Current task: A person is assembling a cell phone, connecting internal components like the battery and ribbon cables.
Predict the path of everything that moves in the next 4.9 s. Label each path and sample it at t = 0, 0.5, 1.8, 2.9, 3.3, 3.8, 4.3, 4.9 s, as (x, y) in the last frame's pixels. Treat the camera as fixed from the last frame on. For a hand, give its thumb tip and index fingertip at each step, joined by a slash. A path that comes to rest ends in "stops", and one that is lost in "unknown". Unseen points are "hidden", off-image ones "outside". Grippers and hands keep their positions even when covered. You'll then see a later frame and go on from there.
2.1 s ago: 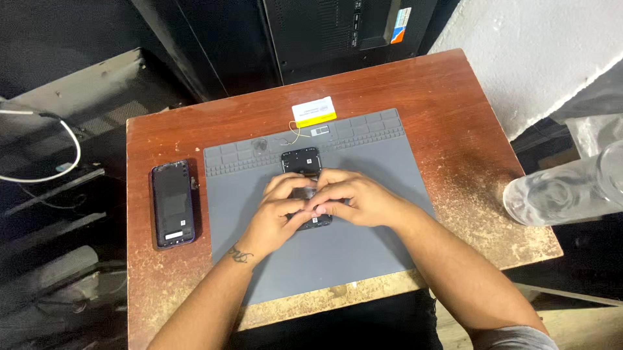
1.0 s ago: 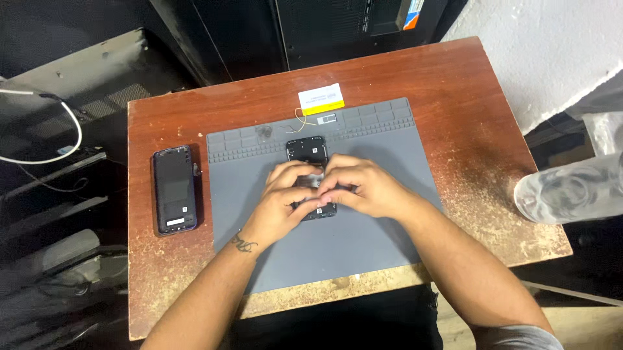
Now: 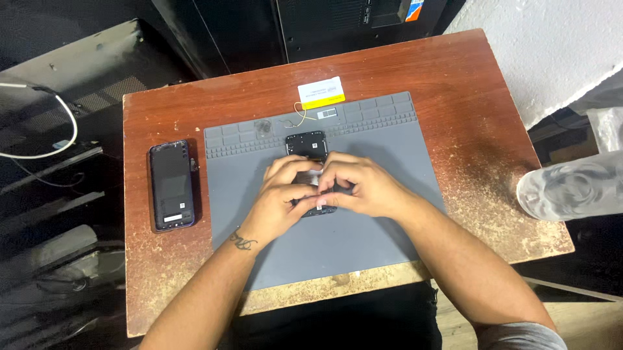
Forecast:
small black precision screwdriver: hidden hidden hidden (324, 212) (328, 212) (327, 188) (297, 170) (273, 166)
left hand: (326, 200)/(321, 195) (324, 201)/(321, 196) (325, 199)/(312, 195) (322, 201)/(317, 204) (317, 201)/(315, 204) (320, 193)/(317, 191) (312, 176)/(315, 176) (292, 167)/(296, 162)
right hand: (317, 201)/(321, 190) (316, 204)/(315, 187) (315, 199)/(314, 193) (339, 153)/(337, 152) (337, 154)/(335, 152) (335, 154)/(333, 152) (312, 174)/(313, 171) (372, 119)/(372, 117)

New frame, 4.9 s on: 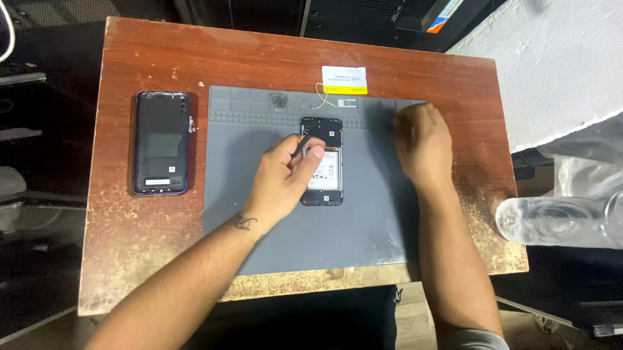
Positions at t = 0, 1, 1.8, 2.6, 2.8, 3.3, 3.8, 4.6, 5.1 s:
small black precision screwdriver: (301, 146) (317, 139) (360, 173) (339, 183) stops
left hand: (323, 151)/(325, 147) (301, 158)/(324, 135) (302, 158)/(325, 155) (323, 181)/(320, 184) (322, 184)/(323, 184) (320, 187)/(323, 184) (323, 191)/(331, 189) stops
right hand: (399, 119)/(401, 117) (382, 125)/(383, 122) (347, 177)/(360, 171) (326, 187)/(334, 178) (327, 188)/(334, 179) (324, 192)/(328, 184) (326, 191)/(328, 184) (331, 188)/(330, 182) (330, 196)/(333, 176)

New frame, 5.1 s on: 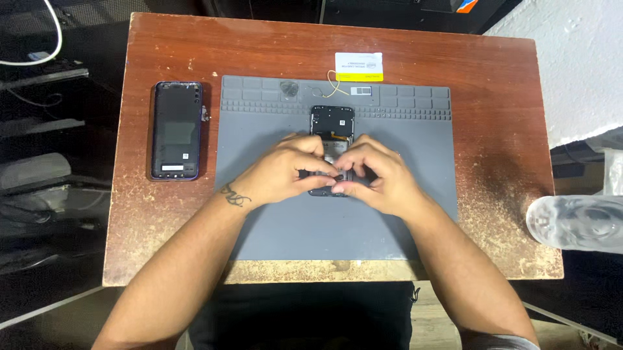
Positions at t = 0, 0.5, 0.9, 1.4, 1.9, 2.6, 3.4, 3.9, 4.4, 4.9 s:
small black precision screwdriver: (342, 176) (353, 180) (358, 178) (358, 178) (382, 139) (391, 128) (345, 170) (343, 175) stops
left hand: (332, 182)/(332, 177) (330, 184)/(324, 181) (331, 184)/(327, 178) (328, 183)/(323, 179) (331, 182)/(318, 184) (333, 178)/(328, 179) (322, 150)/(312, 162) (321, 156)/(315, 161) (331, 181)/(317, 185) (332, 185)/(329, 180)
right hand: (332, 186)/(336, 165) (336, 182)/(330, 177) (336, 179)/(331, 176) (333, 181)/(330, 177) (383, 138)/(376, 129) (393, 122)/(386, 113) (335, 174)/(337, 168) (334, 175)/(329, 170) (339, 178)/(326, 174) (337, 178)/(332, 175)

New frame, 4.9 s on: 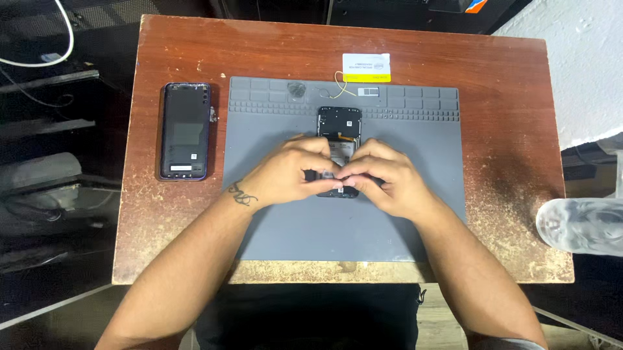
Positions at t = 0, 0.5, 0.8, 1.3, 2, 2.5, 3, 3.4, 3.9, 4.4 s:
small black precision screwdriver: (354, 177) (353, 177) (357, 178) (356, 180) (350, 179) (389, 145) (405, 133) (420, 125) (363, 165) (417, 119)
left hand: (339, 185)/(336, 181) (341, 185)/(341, 179) (339, 184)/(337, 181) (341, 187)/(330, 180) (342, 184)/(323, 178) (339, 186)/(321, 190) (340, 174)/(335, 180) (343, 178)/(335, 173) (339, 159)/(337, 161) (325, 138)/(327, 135)
right hand: (345, 179)/(340, 176) (342, 183)/(345, 173) (347, 175)/(340, 176) (347, 178)/(336, 178) (339, 191)/(336, 175) (385, 146)/(385, 140) (398, 128)/(397, 126) (417, 122)/(407, 123) (351, 159)/(348, 155) (409, 118)/(408, 119)

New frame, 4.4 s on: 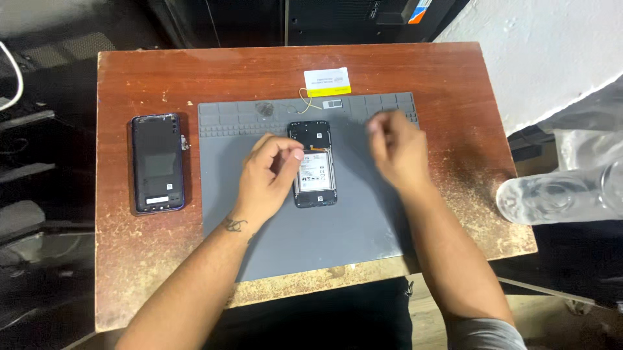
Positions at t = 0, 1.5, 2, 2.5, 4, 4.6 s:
small black precision screwdriver: (380, 124) (356, 145) (323, 182) (303, 189) (297, 190) hidden
left hand: (299, 152)/(300, 149) (278, 136)/(275, 152) (283, 152)/(293, 143) (293, 186)/(295, 180) (296, 191)/(297, 186) (296, 191)/(295, 185)
right hand: (373, 124)/(372, 125) (348, 148)/(348, 140) (319, 183)/(318, 175) (297, 191)/(299, 185) (294, 190)/(292, 185) (293, 189)/(285, 186)

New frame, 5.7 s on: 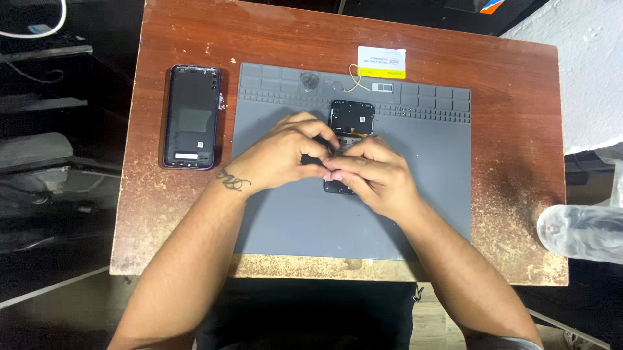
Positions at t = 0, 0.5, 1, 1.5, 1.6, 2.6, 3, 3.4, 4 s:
right hand: (333, 171)/(327, 162) (332, 175)/(337, 169) (324, 176)/(339, 170) (332, 176)/(324, 176) (326, 186)/(331, 169) (332, 174)/(334, 167) (330, 187)/(331, 165) (341, 164)/(336, 161) (339, 170)/(334, 168)

